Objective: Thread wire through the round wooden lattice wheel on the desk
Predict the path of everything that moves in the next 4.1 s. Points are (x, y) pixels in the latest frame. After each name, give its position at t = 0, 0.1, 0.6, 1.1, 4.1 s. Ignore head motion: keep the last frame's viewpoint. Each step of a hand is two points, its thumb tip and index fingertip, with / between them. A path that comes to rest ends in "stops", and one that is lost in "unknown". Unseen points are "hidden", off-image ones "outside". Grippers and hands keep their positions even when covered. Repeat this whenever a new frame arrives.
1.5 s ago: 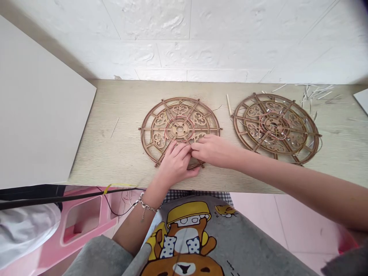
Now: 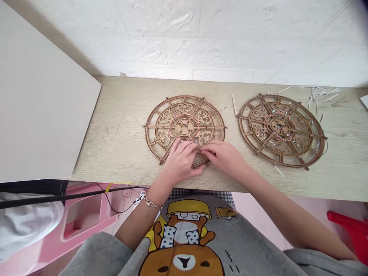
right hand: (204, 149)/(200, 151) (207, 150)/(203, 151) (206, 161)/(207, 165) (206, 163)/(206, 167) (248, 177)/(248, 125)

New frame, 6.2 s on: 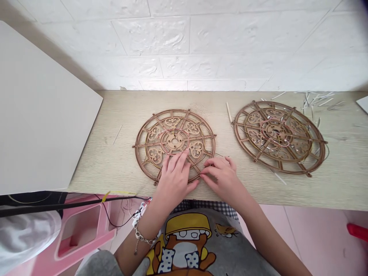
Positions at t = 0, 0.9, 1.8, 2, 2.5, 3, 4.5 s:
left hand: (197, 177)/(191, 166) (196, 177)/(190, 169) (196, 177)/(190, 169) (195, 177)/(190, 169) (196, 178)/(190, 169) (195, 177)/(190, 169) (173, 174)/(172, 173)
right hand: (203, 173)/(202, 176) (205, 173)/(203, 178) (196, 168)/(199, 168) (196, 164)/(195, 169) (196, 164)/(195, 168) (197, 163)/(194, 167) (215, 157)/(213, 159)

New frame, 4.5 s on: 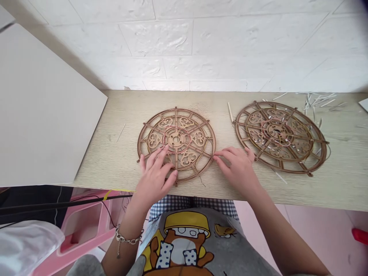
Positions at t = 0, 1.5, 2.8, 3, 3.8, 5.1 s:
left hand: (174, 171)/(174, 171) (199, 172)/(195, 159) (194, 178)/(194, 164) (192, 179)/(192, 166) (191, 177)/(189, 167) (176, 176)/(178, 165)
right hand: (217, 155)/(214, 157) (200, 154)/(199, 158) (195, 157)/(196, 163) (195, 162)/(192, 166) (200, 169)/(202, 174) (214, 169)/(209, 171)

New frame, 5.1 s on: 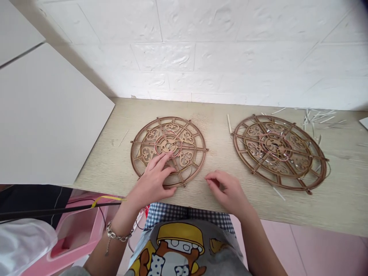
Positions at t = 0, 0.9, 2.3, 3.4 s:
left hand: (172, 185)/(175, 173) (195, 173)/(186, 160) (191, 176)/(187, 166) (190, 182)/(191, 170)
right hand: (210, 180)/(205, 182) (211, 181)/(206, 181) (199, 164)/(201, 169) (204, 176)/(205, 180)

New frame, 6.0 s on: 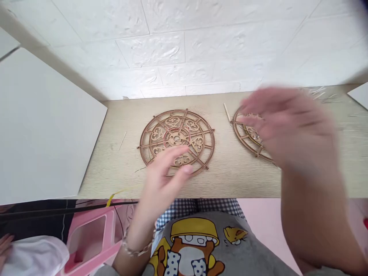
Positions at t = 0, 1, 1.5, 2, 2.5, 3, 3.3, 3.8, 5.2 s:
left hand: (190, 164)/(193, 150) (202, 168)/(195, 157) (198, 170)/(195, 160) (196, 169)/(192, 161) (197, 169)/(193, 159) (197, 172)/(192, 162) (192, 172)/(188, 163) (176, 174)/(177, 164) (204, 158)/(198, 151)
right hand: (258, 116)/(233, 110) (196, 157)/(198, 159) (196, 161)/(198, 162) (194, 160)/(197, 161) (197, 159)/(199, 160) (194, 157)/(194, 161) (194, 151)/(192, 155) (216, 135)/(212, 137) (210, 151)/(207, 150)

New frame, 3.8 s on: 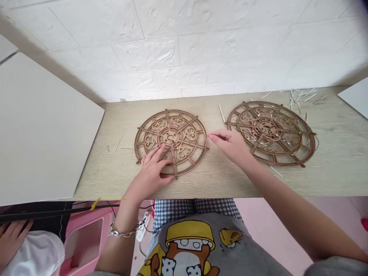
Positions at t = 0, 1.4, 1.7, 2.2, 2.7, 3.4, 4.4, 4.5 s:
left hand: (172, 175)/(172, 165) (199, 160)/(193, 152) (198, 162)/(193, 154) (197, 163)/(193, 157) (196, 163)/(192, 157) (194, 164)/(191, 158) (195, 165)/(191, 155) (194, 165)/(191, 154)
right hand: (210, 137)/(206, 138) (205, 152)/(202, 151) (203, 153)/(202, 155) (204, 153)/(206, 156) (202, 156)/(203, 157) (200, 158)/(201, 159) (192, 151)/(193, 153) (191, 151)/(192, 152)

